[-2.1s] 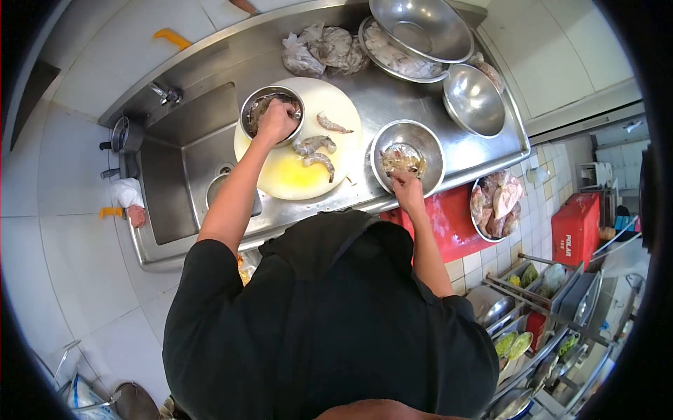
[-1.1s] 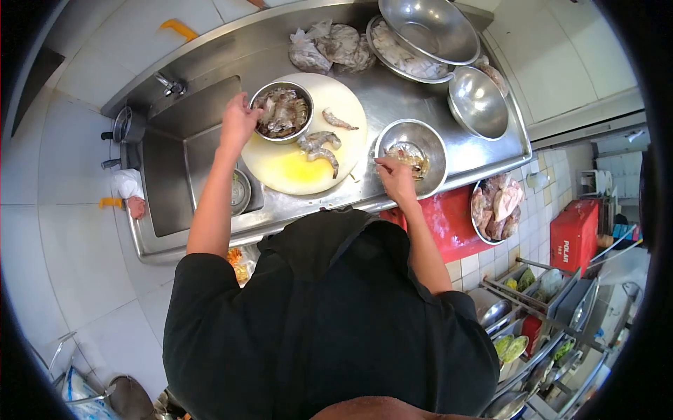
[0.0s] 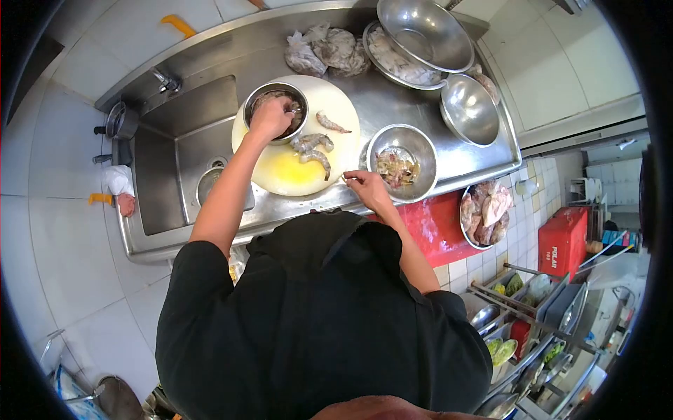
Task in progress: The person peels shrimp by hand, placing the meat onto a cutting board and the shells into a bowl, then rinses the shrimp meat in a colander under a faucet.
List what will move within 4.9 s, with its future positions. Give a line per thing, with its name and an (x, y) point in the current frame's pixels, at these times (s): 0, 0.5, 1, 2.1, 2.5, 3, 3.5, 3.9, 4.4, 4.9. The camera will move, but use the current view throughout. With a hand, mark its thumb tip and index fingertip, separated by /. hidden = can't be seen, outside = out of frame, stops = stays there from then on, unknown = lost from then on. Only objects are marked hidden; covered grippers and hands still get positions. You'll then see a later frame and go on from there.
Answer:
small steel pot: (276, 111) (276, 111) (276, 111) (276, 111) (276, 111) (276, 111) (276, 111) (276, 111) (277, 112) (264, 100)
raw shell-on shrimp: hidden hidden hidden hidden (268, 116) (285, 99) (299, 113) (315, 112) hidden hidden
left hand: (291, 114)/(287, 104) (293, 110)/(289, 109) (289, 111)/(286, 110) (260, 127)/(258, 125) (252, 117)/(252, 118) (264, 82)/(270, 83) (274, 113)/(289, 109) (246, 136)/(241, 130) (206, 158)/(207, 154) (163, 110)/(166, 110)
right hand: (350, 182)/(348, 175) (355, 191)/(353, 184) (352, 190)/(351, 184) (348, 194)/(346, 188) (349, 194)/(348, 188) (337, 176)/(336, 170) (311, 127)/(308, 119) (322, 123)/(320, 118) (284, 153)/(291, 137) (261, 127)/(276, 125)

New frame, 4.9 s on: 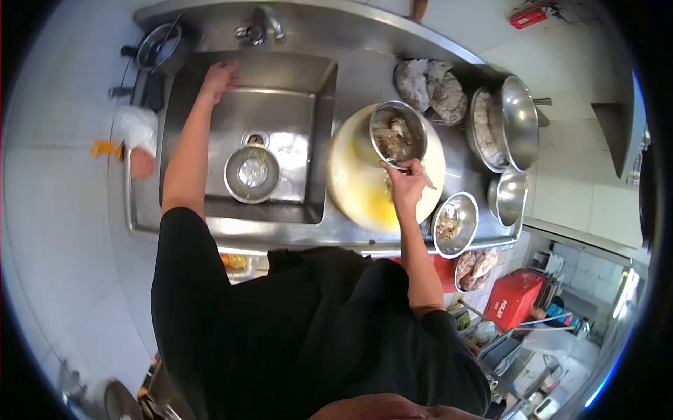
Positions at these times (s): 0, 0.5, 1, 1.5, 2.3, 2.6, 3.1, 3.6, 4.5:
small steel pot: (395, 134) (362, 60) (352, 61) (349, 60) (351, 59) (351, 59) (348, 60) (291, 101) (255, 114)
steel colander: (251, 173) (251, 173) (251, 173) (251, 173) (279, 99) (272, 101) (255, 128) (260, 118) (232, 97)
left hand: (238, 64)/(238, 63) (242, 30)/(244, 32) (262, 31)/(260, 34) (221, 81)/(234, 80) (263, 107)/(259, 106) (255, 113)/(249, 101) (243, 142)/(238, 141) (264, 155)/(256, 149) (225, 217)/(225, 212)
right hand: (384, 163)/(398, 169) (355, 82)/(373, 87) (344, 83)/(360, 82) (341, 83)/(356, 84) (342, 83)/(357, 84) (342, 83)/(357, 84) (339, 83)/(357, 84) (293, 116)/(312, 115) (270, 100)/(274, 116)

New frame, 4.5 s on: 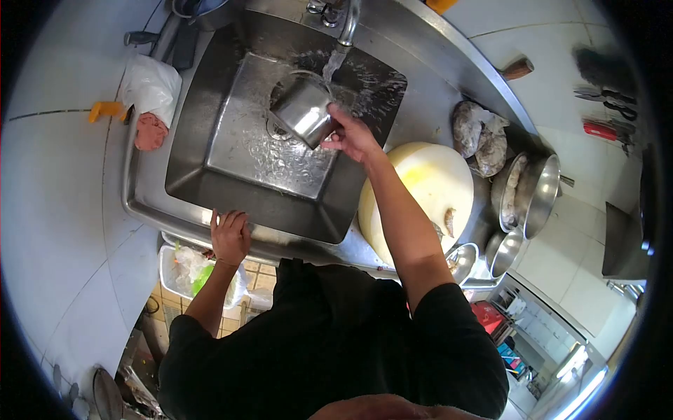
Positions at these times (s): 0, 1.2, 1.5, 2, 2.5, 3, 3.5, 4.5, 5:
small steel pot: (306, 111) (352, 134) (345, 151) (352, 138) (350, 139) (347, 148) (342, 168) (444, 103) (445, 104)
steel colander: (296, 92) (296, 92) (306, 99) (305, 96) (298, 122) (300, 117) (300, 128) (333, 130) (367, 168)
left hand: (245, 222)/(246, 216) (278, 169)/(272, 158) (291, 133)/(290, 136) (291, 125)/(291, 126) (281, 154)/(283, 153) (286, 145)/(286, 143) (282, 140)/(281, 137) (290, 142)/(285, 135) (305, 167)/(301, 160)
right hand: (333, 106)/(327, 122) (359, 171)/(377, 158) (353, 168)/(377, 162) (356, 160)/(381, 156) (354, 159)/(378, 154) (356, 155)/(379, 156) (349, 150)/(367, 155) (428, 127)/(443, 123) (318, 156)/(329, 125)

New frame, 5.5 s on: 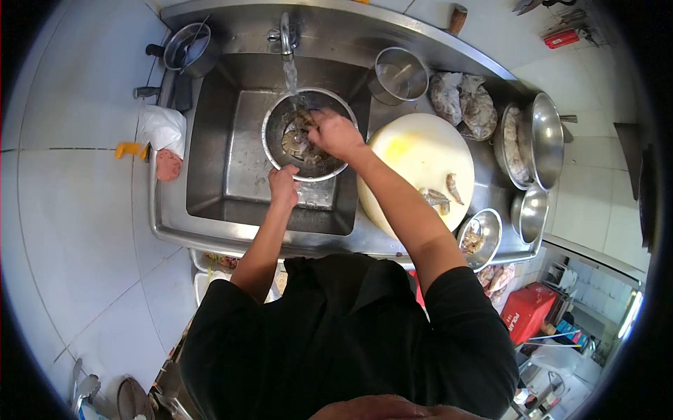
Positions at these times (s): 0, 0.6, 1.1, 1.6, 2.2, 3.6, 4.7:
steel colander: (309, 134) (303, 117) (305, 124) (301, 122) (309, 120) (310, 122) (322, 130)
raw grey shrimp: hidden hidden (321, 107) (331, 95) (369, 88) hidden hidden
left hand: (294, 169)/(290, 162) (289, 152)/(284, 146) (288, 158)/(284, 151) (284, 154)/(279, 150) (290, 154)/(285, 148) (292, 153)/(288, 149) (302, 163)/(300, 152)
right hand: (312, 132)/(316, 118) (325, 109)/(330, 106) (325, 108)/(328, 103) (323, 97)/(327, 94) (366, 85)/(364, 82) (326, 107)/(329, 95) (325, 131)/(345, 112)

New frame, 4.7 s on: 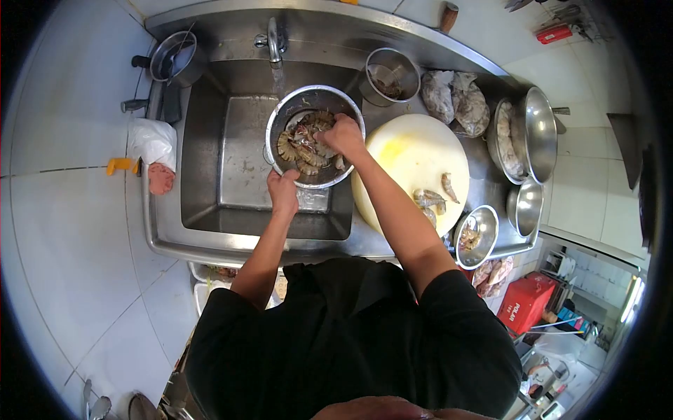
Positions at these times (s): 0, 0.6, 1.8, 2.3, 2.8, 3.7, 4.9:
small steel pot: (391, 77) (391, 77) (379, 68) (384, 60) (384, 60) (370, 63) (366, 62)
steel colander: (314, 136) (315, 137) (286, 138) (291, 139) (281, 144) (282, 141) (316, 136)
curved faucet spout: (273, 37) (273, 37) (273, 37) (277, 37) (314, 9) (329, 15) (329, 15)
left hand: (296, 171)/(293, 159) (293, 172)/(290, 161) (272, 173)/(267, 163) (277, 174)/(270, 167) (269, 177)/(263, 170) (270, 177)/(263, 168) (297, 171)/(295, 160)
right hand: (317, 137)/(337, 116) (313, 132)/(313, 115) (378, 85)/(390, 83) (270, 35)/(286, 29) (328, 25)/(321, 6) (356, 89)/(354, 84) (319, 153)/(320, 122)

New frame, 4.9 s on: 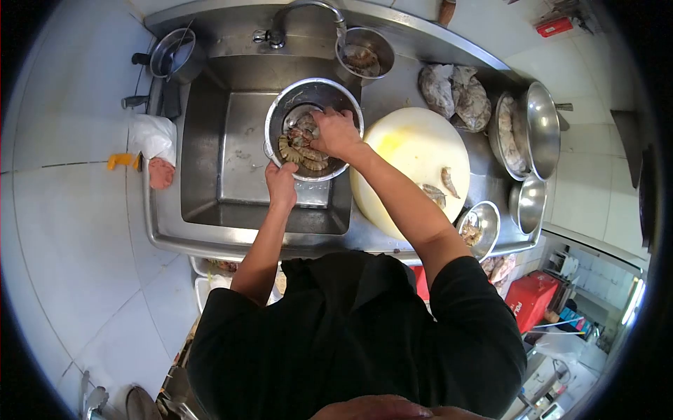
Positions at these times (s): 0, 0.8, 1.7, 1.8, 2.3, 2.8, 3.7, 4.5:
handful of raw shrimp: hidden hidden hidden hidden hidden (320, 122) (348, 117) hidden
right hand: (316, 146)/(318, 116) (323, 153)/(326, 133) (337, 111)/(344, 94) (333, 132)/(336, 107) (342, 138)/(335, 108) (372, 62)/(383, 44) (348, 118)/(353, 105) (335, 139)/(330, 122)

